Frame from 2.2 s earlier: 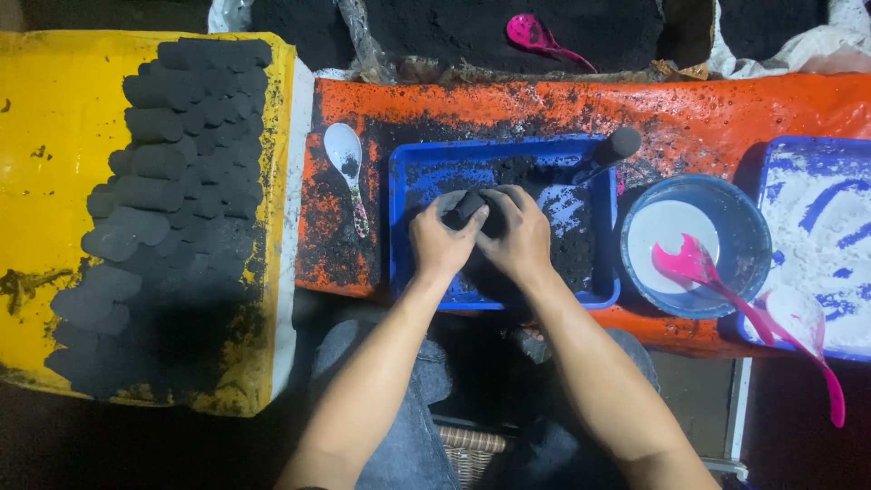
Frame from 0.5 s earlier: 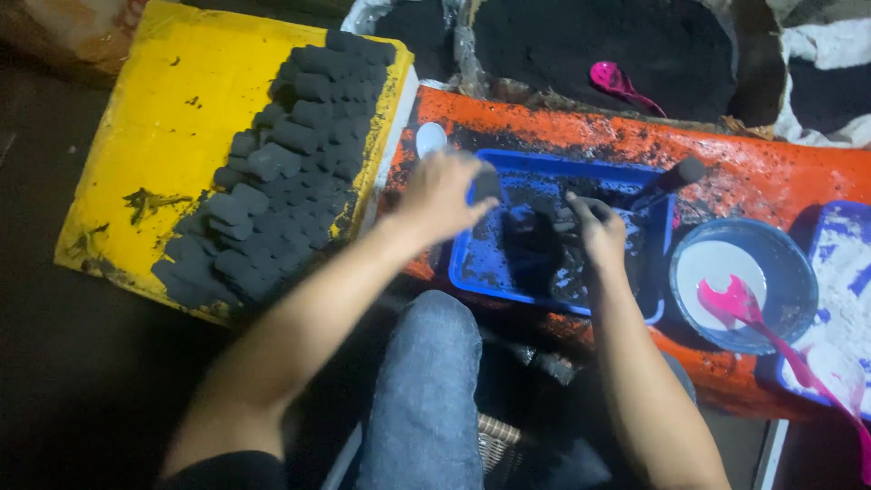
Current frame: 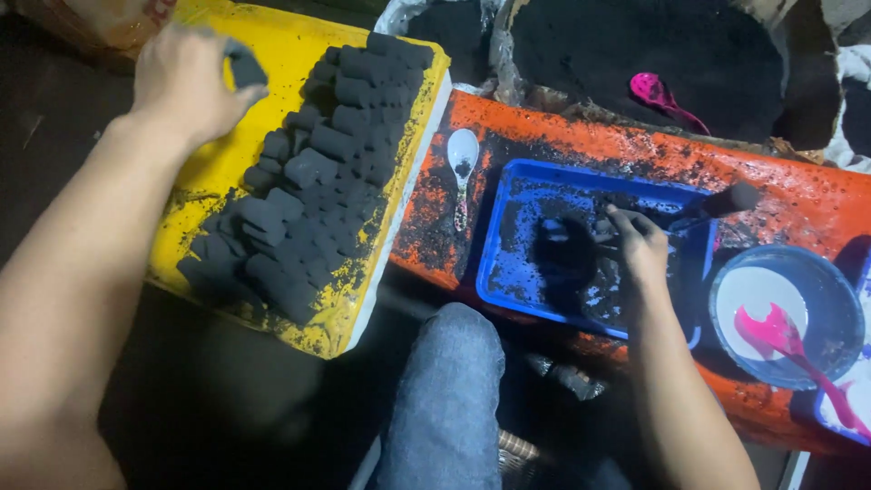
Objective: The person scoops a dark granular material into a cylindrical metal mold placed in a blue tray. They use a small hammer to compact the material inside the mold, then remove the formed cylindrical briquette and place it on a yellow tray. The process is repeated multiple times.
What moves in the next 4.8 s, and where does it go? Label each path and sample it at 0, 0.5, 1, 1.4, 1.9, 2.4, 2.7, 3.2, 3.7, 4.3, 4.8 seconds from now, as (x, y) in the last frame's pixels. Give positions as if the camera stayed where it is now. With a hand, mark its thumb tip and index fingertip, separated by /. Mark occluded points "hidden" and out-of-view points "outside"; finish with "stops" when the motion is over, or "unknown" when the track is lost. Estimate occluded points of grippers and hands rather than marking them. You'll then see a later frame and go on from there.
dark cylindrical briquette: (246, 69) (273, 146) (269, 150) (272, 153) (271, 167) (278, 169) stops
dark tamping rod: (727, 203) (727, 203) (727, 203) (727, 203) (727, 203) (727, 203) (727, 203) (727, 203) (726, 196) (725, 201) (744, 187)
left hand: (265, 92)/(233, 50) (266, 162)/(264, 133) (254, 165)/(263, 142) (261, 169)/(264, 144) (262, 181)/(262, 156) (231, 173)/(228, 143) (264, 64)/(235, 78) (643, 236)/(630, 229) (711, 216)/(724, 179) (685, 223)/(714, 189) (751, 208)/(755, 173)
right hand: (609, 207)/(603, 212) (606, 203)/(610, 209) (608, 205)/(604, 212) (608, 204)/(604, 209) (610, 205)/(605, 208) (617, 205)/(612, 212) (637, 224)/(631, 229) (720, 227)/(759, 229) (696, 215)/(735, 199) (702, 217)/(723, 204) (696, 213)/(713, 207)

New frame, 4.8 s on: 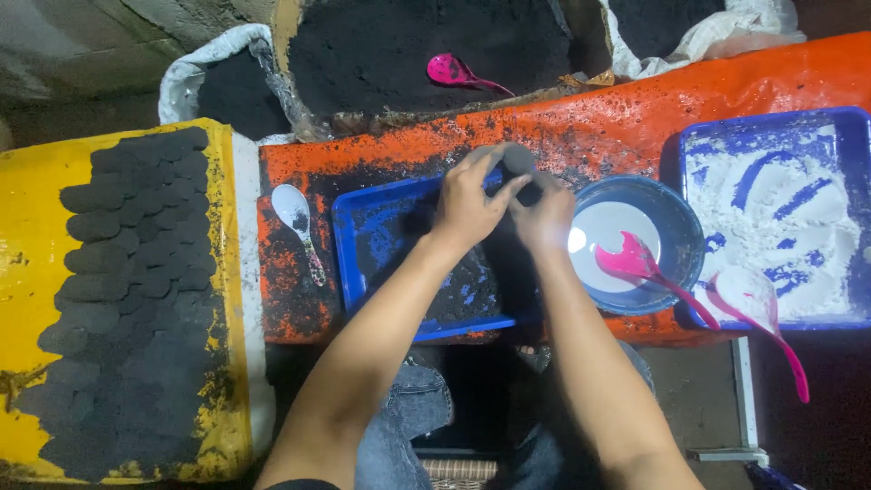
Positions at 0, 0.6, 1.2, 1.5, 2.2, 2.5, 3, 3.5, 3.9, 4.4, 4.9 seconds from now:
cylindrical metal mold: (514, 192) (487, 191) (494, 183) (498, 182) (496, 190) (514, 195) (520, 192) (527, 193) (437, 244) (401, 237) (402, 237)
dark tamping rod: (514, 162) (434, 176) (340, 210) (348, 221) (349, 208) stops
left hand: (526, 180)/(514, 147) (431, 179)/(397, 155) (329, 184)/(308, 177) (341, 195)/(315, 185) (402, 249)/(383, 234) (422, 257)/(405, 238) (413, 262)/(401, 234) (421, 268)/(404, 236) (418, 274)/(408, 241) (400, 257)/(382, 237) (398, 256)/(381, 234)
right hand: (512, 186)/(523, 175) (475, 206)/(483, 182) (486, 202)/(502, 180) (489, 203)/(506, 181) (483, 208)/(497, 184) (502, 210)/(512, 188) (500, 209)/(510, 190) (504, 213)/(515, 194) (415, 268)/(417, 244) (415, 273)/(404, 243) (466, 235)/(458, 214)

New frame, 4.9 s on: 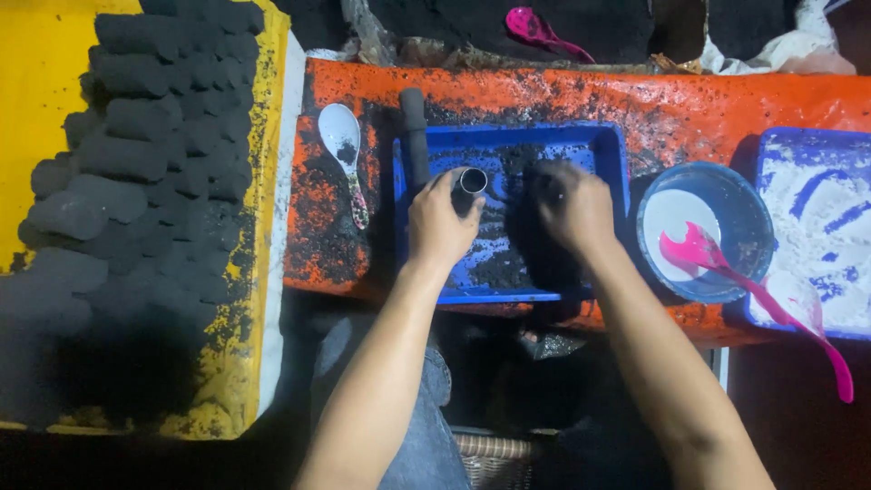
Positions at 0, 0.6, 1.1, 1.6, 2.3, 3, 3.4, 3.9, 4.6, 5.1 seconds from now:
cylindrical metal mold: (470, 186) (474, 188) (480, 192) (481, 193) (486, 196) (487, 196) (489, 198) (480, 195) (487, 199) (484, 201)
left hand: (479, 202)/(464, 174) (482, 203)/(470, 176) (488, 210)/(477, 180) (489, 211)/(478, 183) (491, 213)/(483, 184) (494, 212)/(483, 184) (494, 213)/(485, 185) (489, 207)/(477, 180) (489, 215)/(484, 191) (485, 214)/(484, 195)
right hand: (539, 197)/(537, 172) (539, 245)/(540, 245) (552, 267)/(555, 243) (534, 263)/(542, 271) (544, 269)/(529, 260) (607, 268)/(604, 264) (617, 275)/(612, 275) (566, 221)/(573, 210) (494, 182)/(498, 163) (485, 193)/(483, 174)

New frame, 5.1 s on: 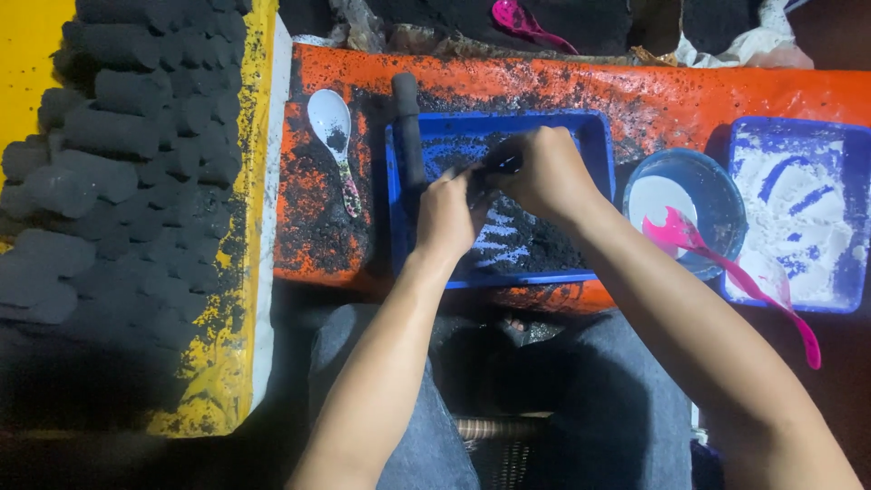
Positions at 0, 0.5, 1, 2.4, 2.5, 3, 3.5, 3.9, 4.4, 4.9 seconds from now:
left hand: (482, 197)/(480, 178) (495, 199)/(488, 162) (492, 196)/(484, 164) (484, 201)/(483, 172) (483, 199)/(483, 169) (488, 196)/(481, 164) stops
right hand: (485, 174)/(482, 156) (551, 236)/(567, 209) (566, 246)/(558, 238) (491, 176)/(482, 164) (500, 170)/(490, 159) (547, 254)/(539, 220) (559, 256)/(548, 247) (564, 252)/(561, 252) (535, 176)/(531, 163) (505, 180)/(499, 163)

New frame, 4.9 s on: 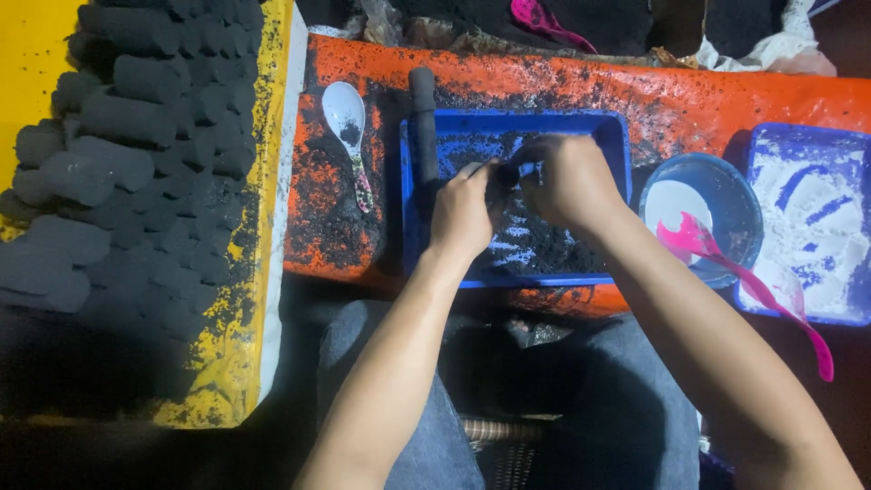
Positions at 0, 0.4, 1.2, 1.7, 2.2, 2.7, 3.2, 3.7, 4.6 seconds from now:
right hand: (522, 181)/(516, 163) (516, 208)/(504, 185) (573, 257)/(574, 259) (598, 259)/(598, 257) (584, 221)/(592, 213) (507, 165)/(506, 149) (529, 183)/(516, 175) (518, 208)/(516, 190) (588, 263)/(582, 258)

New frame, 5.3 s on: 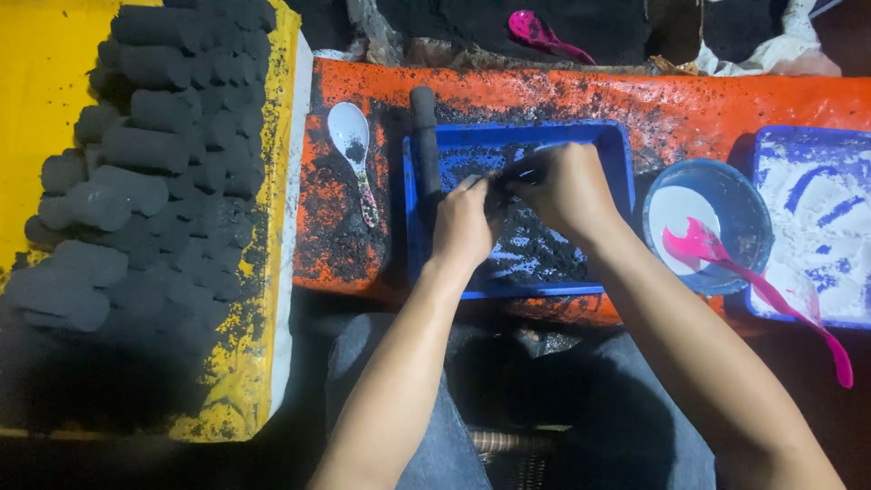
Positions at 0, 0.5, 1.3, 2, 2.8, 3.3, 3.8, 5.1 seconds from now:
dark tamping rod: (426, 140) (426, 140) (426, 140) (507, 86) (543, 142) (531, 152) (527, 155) (521, 162)
left hand: (491, 216)/(493, 182) (490, 216)/(495, 174) (491, 203)/(499, 182) (501, 207)/(493, 173) (497, 207)/(495, 156) (499, 206)/(500, 171) (502, 207)/(500, 174) (490, 212)/(493, 181)
right hand: (507, 180)/(503, 163) (517, 214)/(506, 200) (438, 113)/(459, 92) (513, 79)/(542, 33) (552, 142)/(575, 102) (533, 155)/(554, 106) (535, 164)/(541, 112) (519, 179)/(532, 112)

